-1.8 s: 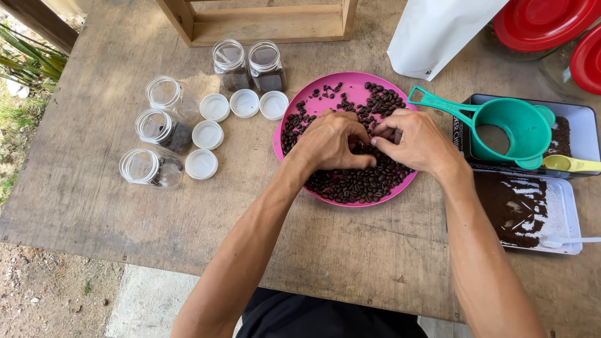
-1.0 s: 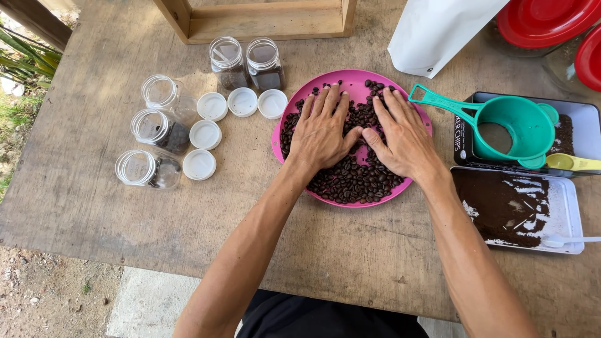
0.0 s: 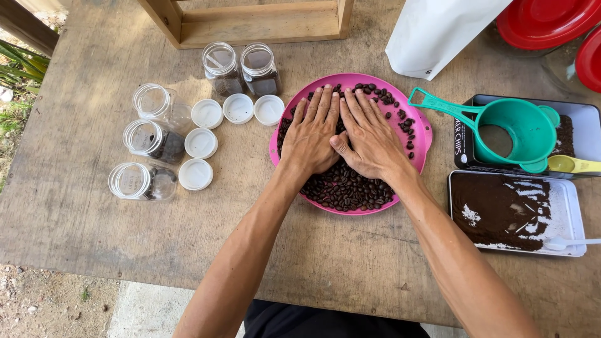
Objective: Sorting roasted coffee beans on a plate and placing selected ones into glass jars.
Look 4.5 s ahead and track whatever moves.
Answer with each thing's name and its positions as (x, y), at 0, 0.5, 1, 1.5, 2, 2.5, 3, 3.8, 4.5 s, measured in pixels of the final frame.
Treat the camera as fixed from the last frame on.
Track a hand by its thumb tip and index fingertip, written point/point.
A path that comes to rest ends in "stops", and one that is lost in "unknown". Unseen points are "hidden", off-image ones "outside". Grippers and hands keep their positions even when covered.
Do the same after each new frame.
left hand: (346, 138)/(336, 95) (342, 142)/(334, 97) (350, 140)/(341, 95) (359, 133)/(351, 88) (359, 130)/(352, 85) (359, 123)/(354, 90) (350, 127)/(347, 119) (349, 130)/(344, 124) (350, 121)/(348, 119)
right hand: (328, 141)/(341, 102) (326, 145)/(339, 105) (332, 143)/(346, 105) (342, 135)/(356, 98) (343, 131)/(357, 94) (365, 115)/(355, 95) (364, 130)/(360, 118) (355, 131)/(356, 125) (363, 119)/(362, 113)

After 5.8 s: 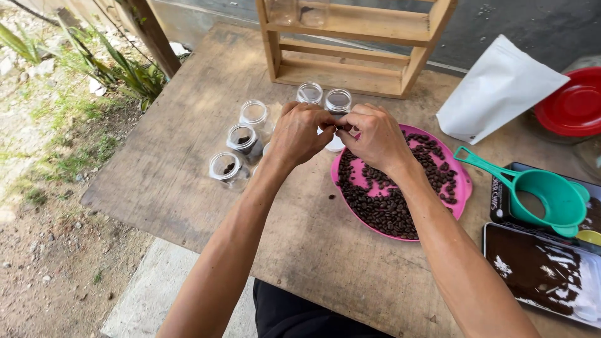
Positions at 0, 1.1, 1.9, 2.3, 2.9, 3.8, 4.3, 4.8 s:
pinch of roasted coffee beans: (339, 125) (228, 127) (237, 122) (240, 127) hidden hidden hidden hidden
left hand: (336, 128)/(330, 129) (226, 131)/(222, 132) (234, 125)/(232, 124) (238, 129)/(236, 126) (250, 120)/(246, 119) (383, 127)/(382, 124) (430, 138)/(431, 136) (424, 152)/(426, 149)
right hand: (335, 132)/(340, 128) (223, 132)/(223, 129) (235, 126)/(234, 121) (237, 130)/(237, 127) (253, 126)/(252, 120) (386, 134)/(390, 125) (432, 141)/(435, 133) (434, 164)/(434, 152)

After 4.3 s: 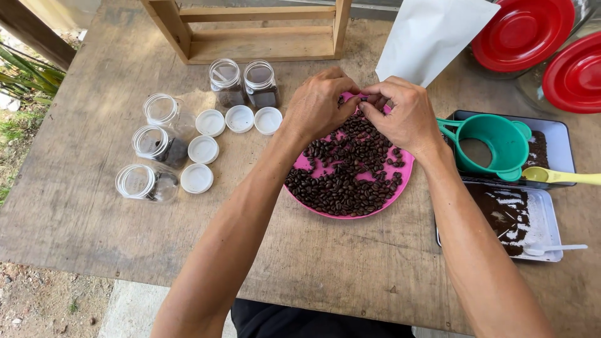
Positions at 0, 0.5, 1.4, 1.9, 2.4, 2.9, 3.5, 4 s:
left hand: (356, 99)/(356, 96) (357, 115)/(359, 111) (360, 130)/(357, 127) (354, 130)/(350, 128) (352, 130)/(350, 126) (350, 133)/(349, 127) (352, 129)/(350, 130) (352, 124)/(348, 125)
right hand: (359, 103)/(361, 92) (369, 126)/(367, 112) (364, 129)/(360, 117) (362, 136)/(362, 126) (362, 137)/(362, 127) (355, 139)/(361, 131) (356, 138)/(362, 134) (360, 130)/(367, 128)

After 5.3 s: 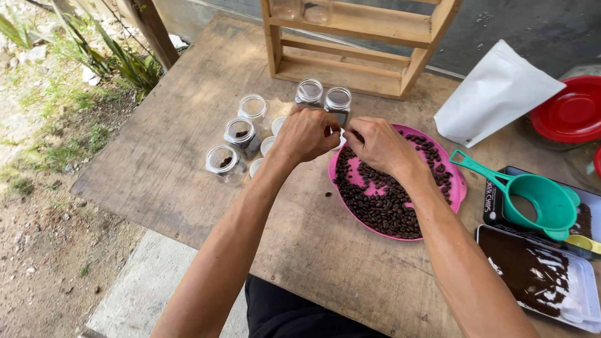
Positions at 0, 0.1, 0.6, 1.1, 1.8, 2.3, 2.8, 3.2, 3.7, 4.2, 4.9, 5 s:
pinch of roasted coffee beans: (341, 132) (329, 130) (273, 127) (236, 131) (239, 121) hidden hidden hidden hidden hidden hidden hidden
left hand: (341, 134)/(334, 136) (329, 134)/(322, 136) (274, 133)/(266, 133) (236, 135)/(231, 134) (237, 126)/(234, 123) (239, 126)/(236, 122) (249, 119)/(244, 117) (290, 117)/(288, 111) (367, 130)/(368, 123) (395, 145)/(395, 139) (389, 173)/(393, 164) (390, 175)/(393, 165)
right hand: (346, 131)/(349, 141) (333, 129)/(339, 137) (277, 133)/(280, 130) (242, 132)/(241, 130) (242, 122)/(243, 119) (241, 123)/(241, 119) (253, 123)/(259, 120) (299, 126)/(300, 119) (381, 135)/(385, 128) (405, 157)/(406, 149) (391, 176)/(396, 167) (392, 178)/(398, 169)

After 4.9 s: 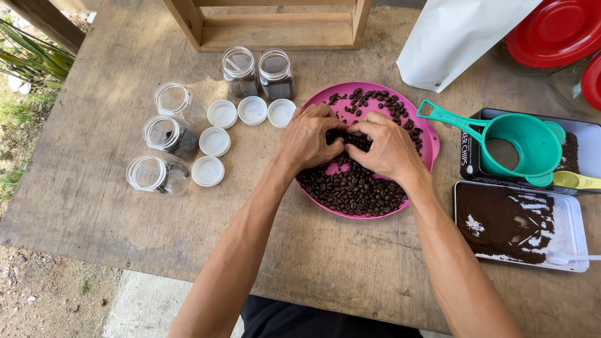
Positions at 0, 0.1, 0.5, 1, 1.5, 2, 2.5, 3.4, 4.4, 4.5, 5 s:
pinch of roasted coffee beans: (346, 138) (346, 139) (347, 140) (347, 142) (347, 142) (347, 142) (346, 142) (347, 142) (348, 128) (350, 125) (354, 98)
left hand: (342, 141)/(345, 129) (343, 144)/(345, 130) (344, 140)/(343, 134) (344, 141)/(345, 136) (346, 142)/(345, 137) (342, 142)/(340, 137) (343, 142)/(343, 137) (344, 142)/(343, 137) (343, 129)/(344, 125) (343, 127)/(344, 122) (351, 101)/(353, 97)
right hand: (343, 146)/(350, 133) (346, 147)/(352, 134) (354, 141)/(351, 134) (353, 149)/(351, 137) (352, 147)/(352, 139) (353, 144)/(353, 140) (350, 147)/(351, 140) (355, 144)/(353, 139) (359, 127)/(357, 123) (359, 125)/(357, 120) (365, 98)/(364, 93)

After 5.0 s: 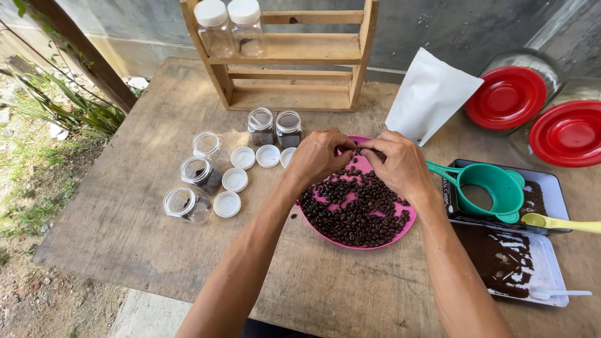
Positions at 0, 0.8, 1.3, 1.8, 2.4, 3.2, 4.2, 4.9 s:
pinch of roasted coffee beans: (355, 150) (255, 146) (194, 150) (179, 152) (186, 163) hidden hidden hidden
left hand: (353, 153)/(354, 150) (253, 151)/(254, 147) (194, 153)/(195, 148) (180, 155)/(181, 151) (183, 161)/(182, 158) (242, 147)/(239, 152) (322, 161)/(322, 160) (323, 193)/(323, 182)
right hand: (363, 151)/(363, 147) (256, 149)/(254, 145) (192, 149)/(190, 148) (176, 152)/(175, 151) (183, 156)/(182, 156) (249, 152)/(248, 146) (330, 164)/(331, 159) (330, 192)/(329, 182)

